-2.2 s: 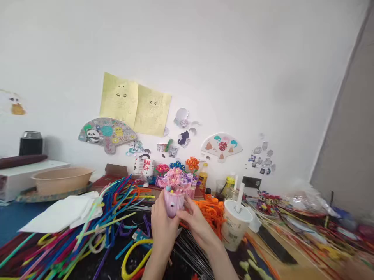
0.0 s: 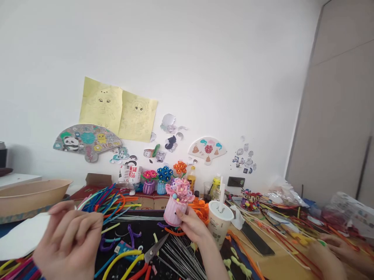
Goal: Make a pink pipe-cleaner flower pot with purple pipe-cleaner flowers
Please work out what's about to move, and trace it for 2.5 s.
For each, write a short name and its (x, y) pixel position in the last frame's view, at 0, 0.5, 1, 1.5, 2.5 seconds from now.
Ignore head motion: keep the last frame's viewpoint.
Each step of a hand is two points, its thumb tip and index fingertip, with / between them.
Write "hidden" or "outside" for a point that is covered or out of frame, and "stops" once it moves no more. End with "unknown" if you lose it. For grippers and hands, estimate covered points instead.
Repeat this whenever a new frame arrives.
left hand: (62, 212)/(65, 213) (174, 233)/(171, 233) (117, 200)/(114, 206) (160, 205)/(155, 195) (151, 209)/(138, 188)
right hand: (179, 211)/(177, 199) (175, 212)/(176, 200) (174, 214)/(177, 201) (179, 208)/(174, 202) (183, 204)/(179, 195)

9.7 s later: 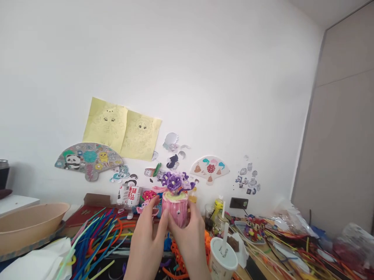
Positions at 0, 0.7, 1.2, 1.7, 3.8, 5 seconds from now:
pink pipe-cleaner pot with purple flowers: (175, 202) (166, 210) (170, 209) (172, 210) (267, 222) hidden
left hand: (165, 215)/(158, 201) (155, 196)/(151, 195) (158, 198)/(156, 194) (160, 198)/(159, 194) outside (188, 267)/(188, 268)
right hand: (169, 210)/(180, 200) (161, 220)/(171, 200) (164, 220)/(177, 198) (164, 221)/(186, 199) (263, 235)/(275, 212) unknown

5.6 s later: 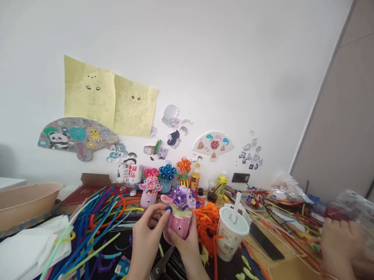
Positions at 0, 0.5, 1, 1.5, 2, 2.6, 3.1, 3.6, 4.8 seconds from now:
pink pipe-cleaner pot with purple flowers: (181, 215) (179, 221) (181, 223) (180, 222) (185, 218) (177, 222) (168, 212) (162, 210) (161, 210)
small dark blue pom-pom: (168, 208) (171, 212) (173, 215) (176, 218) (184, 210) (174, 219) (164, 207) (158, 204) (156, 205)
left hand: (170, 213)/(166, 211) (172, 218)/(171, 215) (172, 220)/(172, 215) (171, 221)/(173, 216) (171, 221)/(170, 218) (186, 236)/(174, 214) (177, 222)/(161, 208) (172, 218)/(158, 209) (170, 216)/(158, 210)
right hand: (179, 221)/(181, 211) (168, 238)/(183, 210) (169, 238)/(185, 210) (171, 239)/(185, 212) (178, 233)/(187, 213) (167, 246)/(182, 215) (162, 252)/(177, 214) (165, 246)/(173, 219) (166, 248)/(172, 223)

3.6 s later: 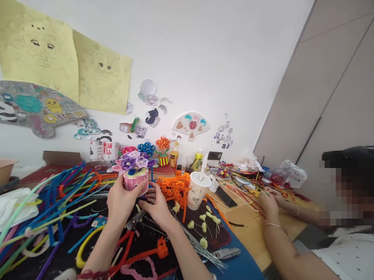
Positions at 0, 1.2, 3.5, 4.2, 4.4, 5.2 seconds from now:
pink pipe-cleaner pot with purple flowers: (136, 176) (134, 176) (113, 167) (132, 171) (132, 171) (139, 175)
small dark blue pom-pom: (131, 171) (128, 172) (106, 163) (127, 168) (128, 168) (132, 174)
left hand: (144, 180)/(132, 176) (143, 179)/(131, 177) (124, 172)/(108, 166) (137, 179)/(124, 167) (137, 179)/(122, 167) (138, 183)/(131, 171)

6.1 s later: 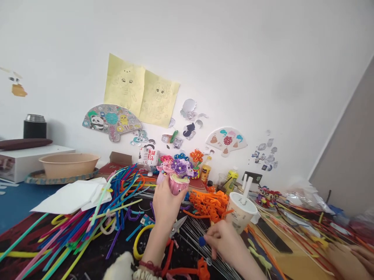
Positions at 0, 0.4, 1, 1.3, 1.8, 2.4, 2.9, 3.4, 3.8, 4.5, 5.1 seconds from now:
pink pipe-cleaner pot with purple flowers: (179, 180) (180, 179) (190, 187) (194, 184) (198, 180) (199, 179) (206, 180) (200, 184) (197, 186) (197, 185) (185, 199)
left hand: (183, 187)/(168, 176) (187, 187)/(172, 174) (195, 194)/(185, 180) (194, 188)/(188, 177) (195, 189)/(192, 179) (194, 190)/(190, 181) (194, 193)/(192, 185) (197, 197)/(191, 181) (198, 197)/(188, 183) (196, 195)/(188, 184) (184, 186)/(181, 187)
right hand: (205, 233)/(207, 245) (194, 203)/(192, 194) (182, 207)/(194, 184) (189, 200)/(203, 183) (195, 196)/(207, 182) (197, 197)/(210, 183) (202, 195)/(217, 183) (196, 198)/(211, 183) (194, 201)/(207, 183) (194, 202)/(205, 184) (184, 219)/(186, 193)

